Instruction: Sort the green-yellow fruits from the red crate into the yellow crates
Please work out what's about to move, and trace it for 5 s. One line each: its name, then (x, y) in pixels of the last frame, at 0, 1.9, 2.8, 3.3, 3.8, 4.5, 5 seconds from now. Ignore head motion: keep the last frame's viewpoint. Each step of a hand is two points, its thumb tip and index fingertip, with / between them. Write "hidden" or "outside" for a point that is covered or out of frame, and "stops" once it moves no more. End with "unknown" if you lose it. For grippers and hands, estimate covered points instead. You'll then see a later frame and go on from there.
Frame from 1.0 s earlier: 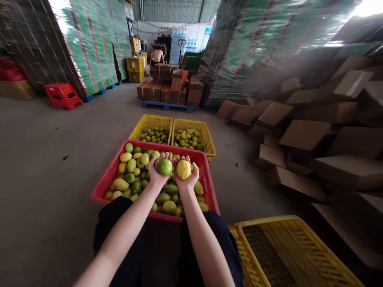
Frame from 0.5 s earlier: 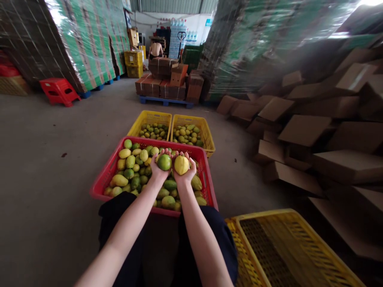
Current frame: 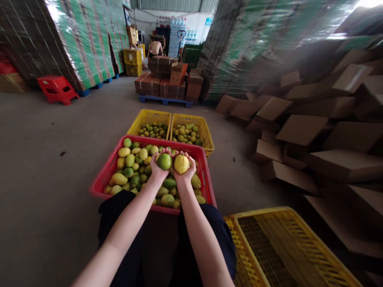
small round green fruit: (164, 162) (150, 177) hidden hidden hidden hidden hidden
light green oval fruit: hidden hidden (176, 173) (175, 171) (186, 159) (192, 170) (194, 170)
left hand: (159, 153)/(162, 147) (146, 170)/(144, 168) (159, 168)/(158, 170) (160, 193)/(156, 190) (162, 185)/(160, 185) (171, 183)/(169, 180) (153, 165)/(154, 163)
right hand: (188, 157)/(187, 154) (164, 183)/(166, 181) (174, 181)/(180, 176) (173, 176)/(176, 168) (190, 152)/(185, 153) (197, 161)/(195, 162) (198, 161)/(197, 161)

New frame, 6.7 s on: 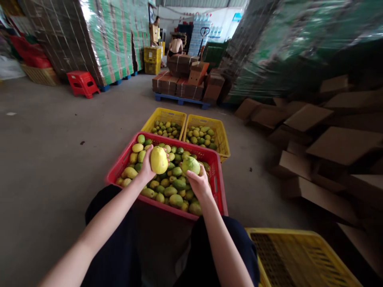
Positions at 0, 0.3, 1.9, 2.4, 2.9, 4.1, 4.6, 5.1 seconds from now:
light green oval fruit: (191, 167) (190, 168) (182, 167) (182, 168) (189, 166) (189, 170) stops
large yellow fruit: (159, 160) (162, 161) (165, 162) (165, 164) (167, 161) (164, 163) (168, 163) (162, 165)
left hand: (151, 142)/(164, 149) (152, 142)/(166, 149) (161, 150)/(165, 153) (163, 150)/(166, 153) (162, 151)/(167, 152) (162, 152)/(168, 154) (163, 155)/(170, 155) (156, 157)/(163, 156)
right hand: (189, 170)/(196, 162) (183, 170)/(191, 161) (177, 166)/(184, 164) (175, 174)/(186, 161) (193, 164)/(190, 163) (194, 164)/(189, 163) (196, 162)/(191, 164) (191, 163)/(190, 163)

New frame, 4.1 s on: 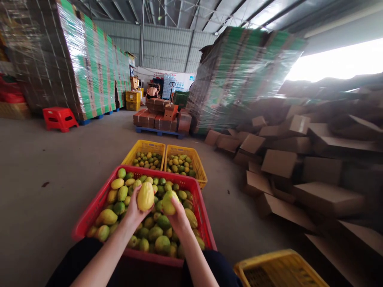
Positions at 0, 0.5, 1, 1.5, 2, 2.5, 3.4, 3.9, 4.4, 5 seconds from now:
light green oval fruit: (170, 203) (170, 203) (169, 203) (171, 212) (172, 209) (172, 198) (171, 201) (168, 202) (169, 205) (173, 210)
large yellow fruit: (145, 197) (150, 197) (143, 200) (150, 203) (151, 208) (147, 195) (149, 197) (141, 198) (144, 196) (143, 202)
left hand: (142, 185)/(148, 186) (144, 188)/(151, 187) (137, 192)/(143, 190) (147, 188)/(155, 191) (150, 191)/(158, 193) (141, 185)/(148, 185) (143, 186)/(152, 184) (134, 188)/(144, 185) (139, 185)/(149, 185) (140, 186)/(147, 187)

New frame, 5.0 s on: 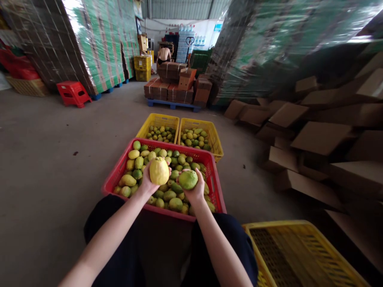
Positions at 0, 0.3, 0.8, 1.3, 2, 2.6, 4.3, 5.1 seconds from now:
light green oval fruit: (188, 179) (188, 181) (186, 180) (183, 171) (172, 165) (169, 165) (155, 162) (155, 165)
large yellow fruit: (159, 171) (166, 182) (164, 175) (165, 174) (166, 182) (189, 170) (176, 169) (183, 168)
left hand: (156, 158)/(162, 159) (165, 168)/(172, 174) (162, 163)/(169, 165) (160, 164)/(169, 163) (169, 163)/(169, 160) (174, 174)/(168, 158) (152, 156)/(158, 157) (150, 158)/(153, 155)
right hand: (193, 166)/(185, 170) (194, 170)/(184, 174) (196, 168)/(184, 171) (185, 168)/(185, 161) (158, 188)/(169, 170) (180, 172)/(194, 162) (180, 160)/(172, 165) (186, 159)/(184, 159)

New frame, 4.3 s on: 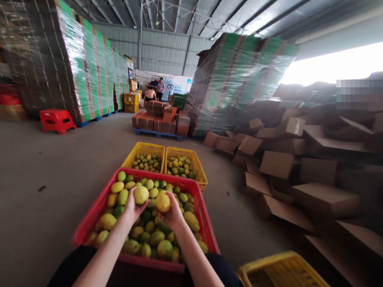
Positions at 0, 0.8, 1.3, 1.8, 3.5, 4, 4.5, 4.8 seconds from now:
light green oval fruit: (141, 195) (141, 198) (144, 200) (147, 198) (156, 173) hidden hidden hidden
large yellow fruit: (163, 202) (170, 200) (167, 203) (167, 202) (192, 201) (160, 231) (181, 182) (189, 172)
left hand: (138, 187)/(144, 188) (136, 190)/(140, 186) (141, 189)/(145, 188) (147, 190)/(146, 188) (145, 169)/(147, 170) (140, 225)/(140, 221) (133, 223)/(133, 216) (132, 227)/(133, 221)
right hand: (167, 190)/(159, 196) (173, 189)/(171, 190) (170, 192)/(167, 192) (170, 190)/(166, 192) (195, 192)/(189, 191) (159, 215)/(155, 220) (179, 179)/(175, 181) (190, 192)/(186, 191)

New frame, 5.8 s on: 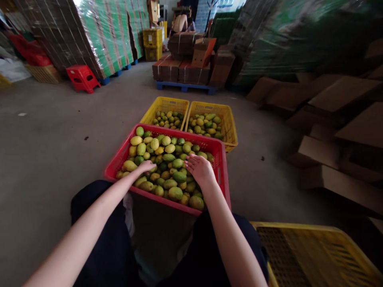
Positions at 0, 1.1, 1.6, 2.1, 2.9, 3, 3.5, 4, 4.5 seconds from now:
bumpy yellow-green fruit: hidden (192, 163) (195, 162) (195, 161) (191, 157) (191, 157) (175, 159) (184, 154) (181, 159)
smooth green fruit: hidden hidden hidden (163, 164) (168, 149) (168, 150) (165, 148) (163, 155) (162, 158)
right hand: (193, 157)/(192, 154) (197, 156)/(193, 156) (199, 155)/(195, 154) (200, 154)/(197, 154) (194, 155)/(195, 149) (192, 155)/(192, 149) (175, 158)/(176, 151) (176, 164)/(189, 146) (177, 166)/(183, 155)

